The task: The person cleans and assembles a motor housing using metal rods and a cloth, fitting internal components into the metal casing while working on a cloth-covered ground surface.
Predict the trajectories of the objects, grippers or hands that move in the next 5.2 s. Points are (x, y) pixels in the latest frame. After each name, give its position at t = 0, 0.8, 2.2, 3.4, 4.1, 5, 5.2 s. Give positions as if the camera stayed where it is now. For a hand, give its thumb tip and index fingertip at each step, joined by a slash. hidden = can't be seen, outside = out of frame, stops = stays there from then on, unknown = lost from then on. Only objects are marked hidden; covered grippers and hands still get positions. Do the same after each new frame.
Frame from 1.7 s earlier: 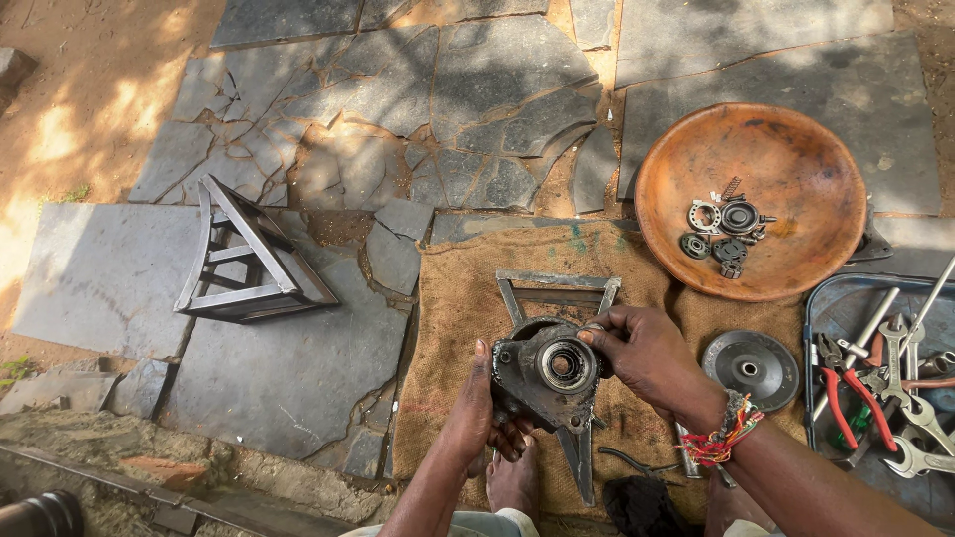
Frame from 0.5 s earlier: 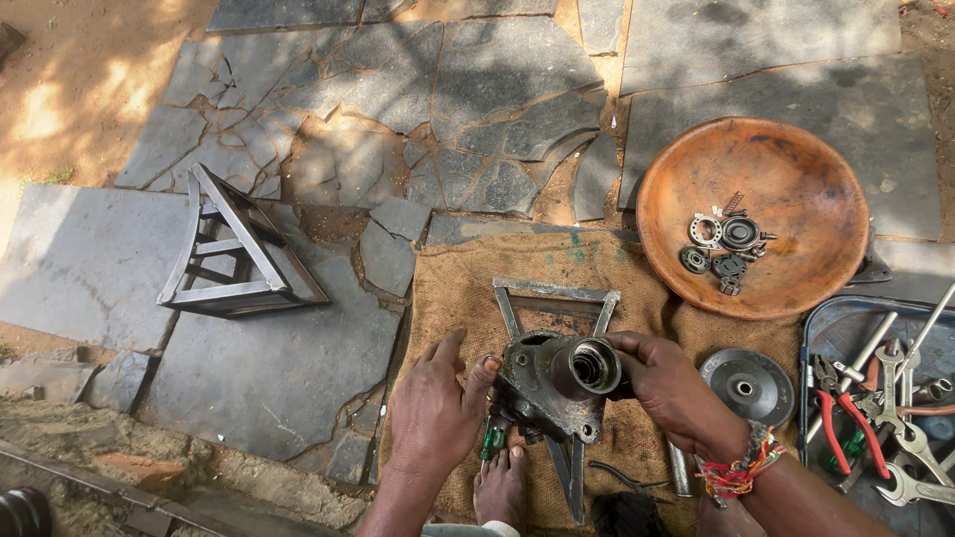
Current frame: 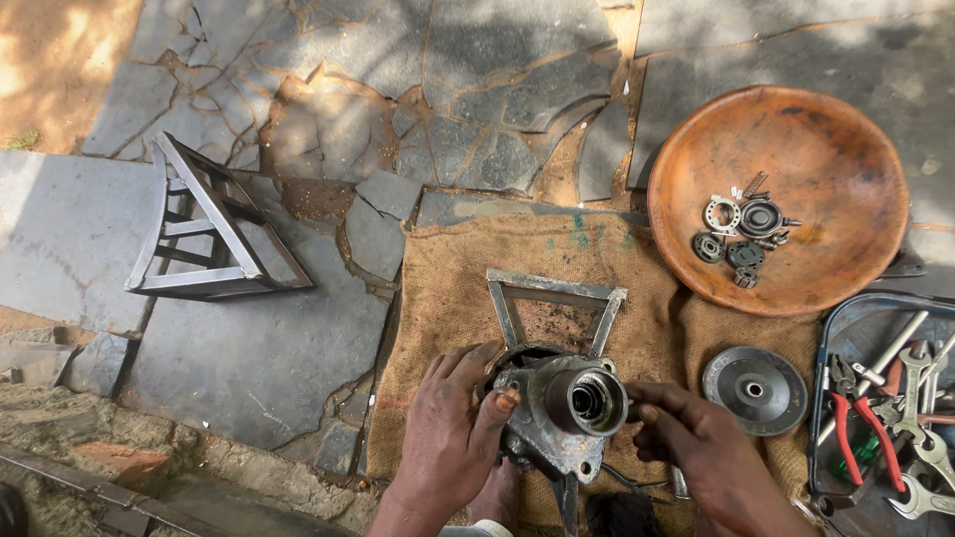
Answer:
dark metal motor housing: (558, 406) (573, 394) (588, 414) (613, 420) (595, 424) (579, 433) (586, 443)
black cleaning rag: (621, 516) (621, 516) (710, 455) (583, 501) (641, 450) (681, 466) (688, 494)
left hand: (518, 388)/(492, 343) (569, 435)/(533, 342) (590, 415)/(532, 342) (547, 345)/(568, 359) (531, 346)/(559, 355) (543, 370)/(547, 359) (586, 504)/(566, 371)
right hand: (644, 410)/(627, 395) (666, 437)/(661, 412) (772, 425)/(763, 410) (655, 375)/(624, 358) (670, 400)/(644, 374) (726, 389)/(722, 356) (727, 411)/(734, 374)

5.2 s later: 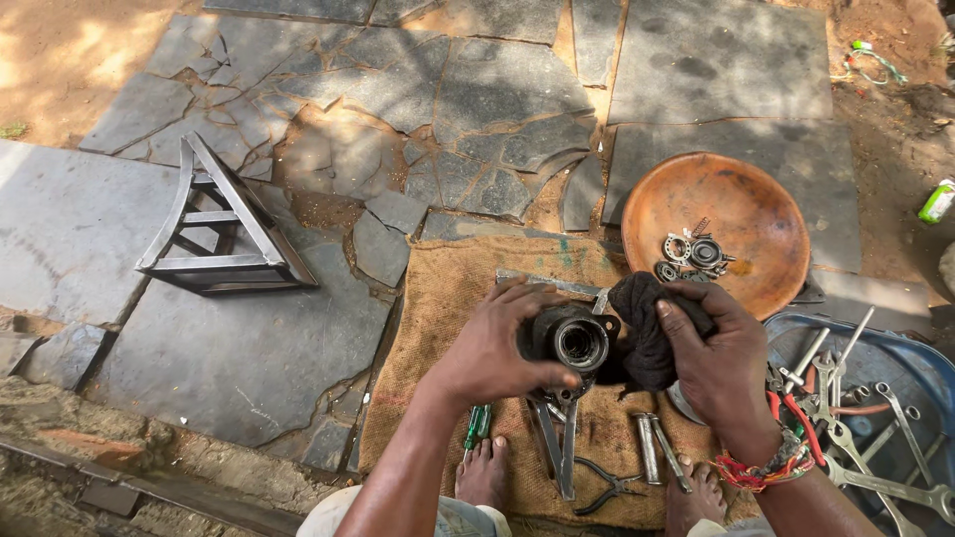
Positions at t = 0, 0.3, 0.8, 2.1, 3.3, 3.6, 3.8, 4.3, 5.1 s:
dark metal motor housing: (570, 345) (572, 332) (581, 333) (584, 332) (570, 337) (574, 346) stops
black cleaning rag: (646, 331) (608, 320) (598, 392) (596, 390) (631, 374) (613, 362) (613, 353) stops
left hand: (573, 380)/(553, 301) (599, 374)/(571, 288) (600, 359)/(587, 303) (591, 355)/(582, 303) (587, 371)/(563, 305) (591, 377)/(565, 309) stops
right hand: (659, 311)/(662, 289) (606, 363)/(597, 334) (607, 357)/(624, 352) (613, 366)/(611, 344) (649, 352)/(642, 329) (609, 353)/(594, 329) (611, 355)/(589, 325) (607, 359)/(588, 328) (613, 360)/(599, 336)

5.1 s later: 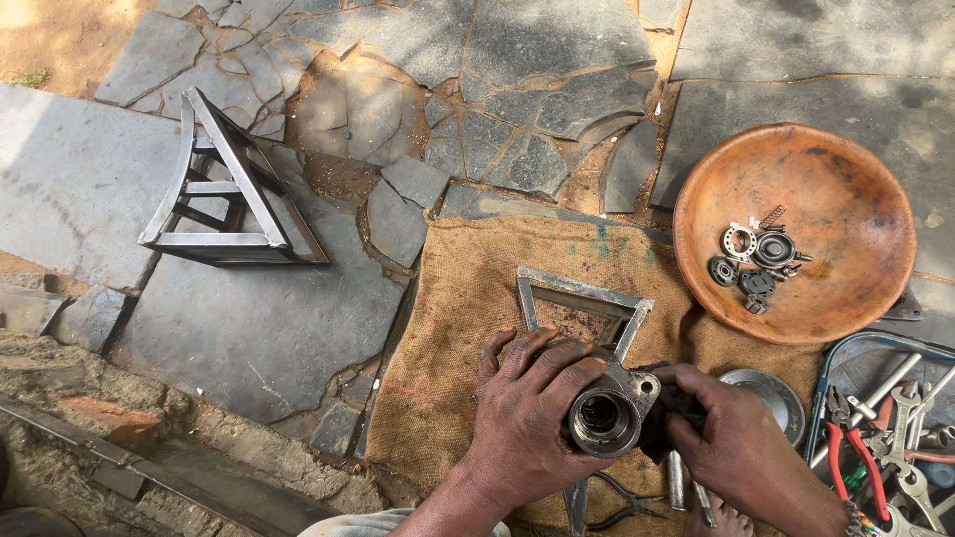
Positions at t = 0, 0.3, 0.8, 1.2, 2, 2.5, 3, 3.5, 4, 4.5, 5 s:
dark metal motor housing: (604, 412) (604, 409) (605, 395) (605, 386) (597, 376) (596, 373) (596, 376) (596, 374) (601, 390) (590, 388) (608, 381)
black cleaning rag: (667, 412) (661, 417) (656, 410) (652, 401) (647, 409) (643, 409) (642, 413) (649, 407) (657, 398) (662, 351) (627, 437)
left hand: (627, 449)/(599, 366) (625, 442)/(596, 366) (620, 435)/(581, 346) (624, 427)/(582, 405) (613, 415)/(575, 399) (616, 407)/(579, 381) (618, 410)/(575, 387) (619, 403)/(578, 388) (631, 455)/(585, 357) (589, 473)/(571, 307) (569, 391)/(592, 307)
right hand: (657, 416)/(644, 379) (655, 421)/(639, 380) (662, 417)/(655, 382) (663, 421)/(661, 392) (659, 426)/(648, 386) (656, 425)/(642, 384) (652, 426)/(639, 387) (654, 424)/(644, 381) (669, 404)/(662, 362) (634, 409)/(635, 357) (583, 479)/(582, 451)

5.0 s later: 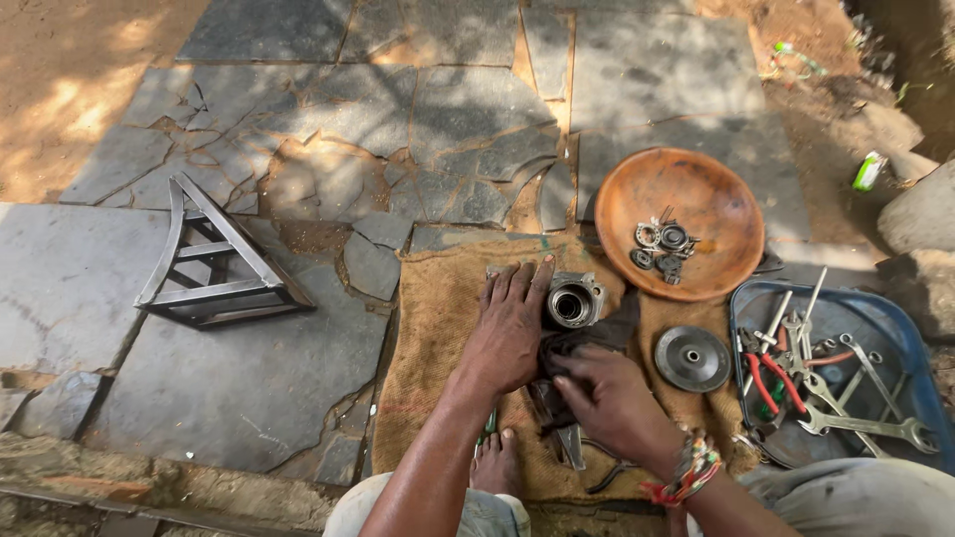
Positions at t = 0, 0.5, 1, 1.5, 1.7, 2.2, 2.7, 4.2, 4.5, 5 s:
dark metal motor housing: (567, 307) (551, 297) (562, 308) (549, 318) (540, 314) (552, 312) (548, 304) (536, 327) stops
black cleaning rag: (589, 343) (570, 390) (545, 316) (544, 246) (477, 209) (511, 344) (520, 320) (499, 282) (516, 297) (504, 312)
left hand: (541, 326)/(544, 250) (574, 371)/(565, 343) (531, 325)/(519, 275) (507, 246)/(499, 246) (463, 220)/(439, 200) (524, 283)/(505, 269) (509, 275)/(499, 265) (500, 284)/(482, 273) (511, 298)/(506, 278) (511, 338)/(509, 325)
right hand: (565, 383)/(560, 366) (594, 361)/(576, 345) (576, 314)/(584, 279) (565, 304)/(576, 274) (567, 302)/(577, 273) (563, 306)/(573, 278) (556, 303)/(570, 274) (564, 320)/(569, 291) stops

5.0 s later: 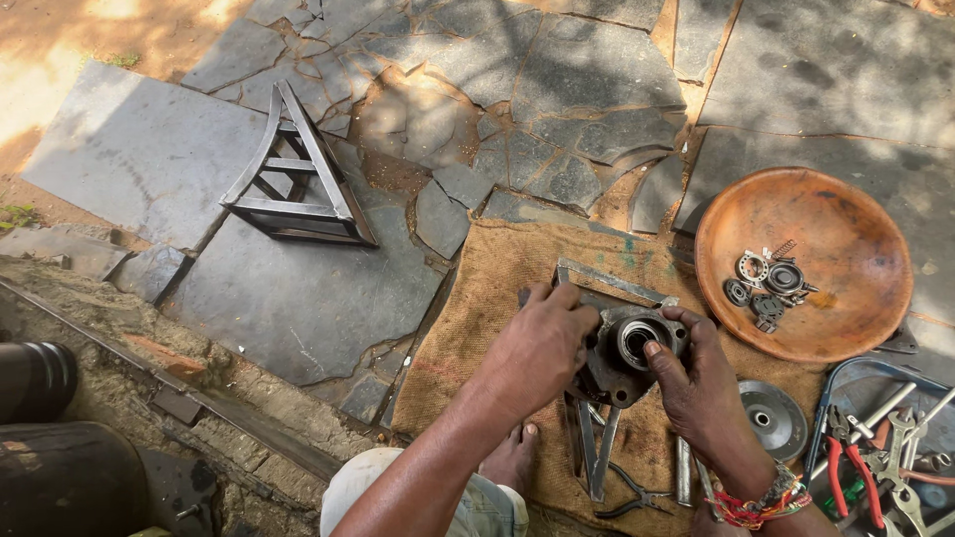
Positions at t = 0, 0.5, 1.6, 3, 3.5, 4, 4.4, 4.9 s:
black cleaning rag: (582, 321) (587, 405) (674, 352) (642, 331) (789, 337) (647, 311) (692, 336) (763, 366)
left hand: (583, 352)/(584, 336) (651, 475)/(654, 457) (581, 305)/(572, 299) (589, 303)/(575, 301) (569, 293)/(580, 314) (576, 288)/(584, 303) (586, 288)/(575, 302) (592, 289)/(583, 299)
right hand: (650, 349)/(666, 316) (662, 357)/(681, 313) (678, 386)/(682, 351) (662, 346)/(684, 353) (800, 362)/(797, 332) (686, 355)/(667, 321) (689, 429)/(695, 394) (771, 402)/(770, 369)

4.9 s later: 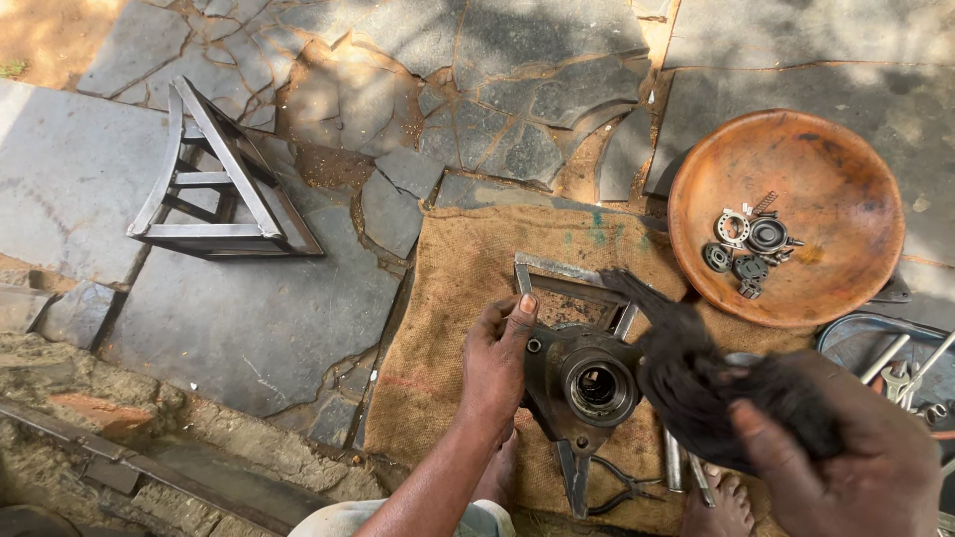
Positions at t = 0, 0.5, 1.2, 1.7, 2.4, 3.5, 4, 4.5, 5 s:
dark metal motor housing: (579, 385) (566, 376) (598, 384) (608, 378) (598, 372) (599, 373) (603, 368) (579, 378) (588, 376)
black cleaning rag: (716, 388) (616, 402) (741, 355) (758, 328) (635, 364) (628, 399) (641, 451) stops
left hand: (528, 303)/(525, 306) (566, 321)/(520, 299) (567, 316)/(536, 300) (577, 314)/(543, 298) (602, 334)/(586, 317) (599, 324)/(581, 312) (552, 316)/(531, 314) (537, 314)/(528, 339) (536, 322)/(533, 308)
right hand: (726, 428)/(724, 391) (632, 469)/(608, 382) (731, 405)/(753, 318) (801, 349)/(846, 327) (685, 438)/(623, 362) (660, 432)/(648, 392) (713, 360)/(694, 357) (631, 368)/(620, 377) (646, 412)/(643, 402)

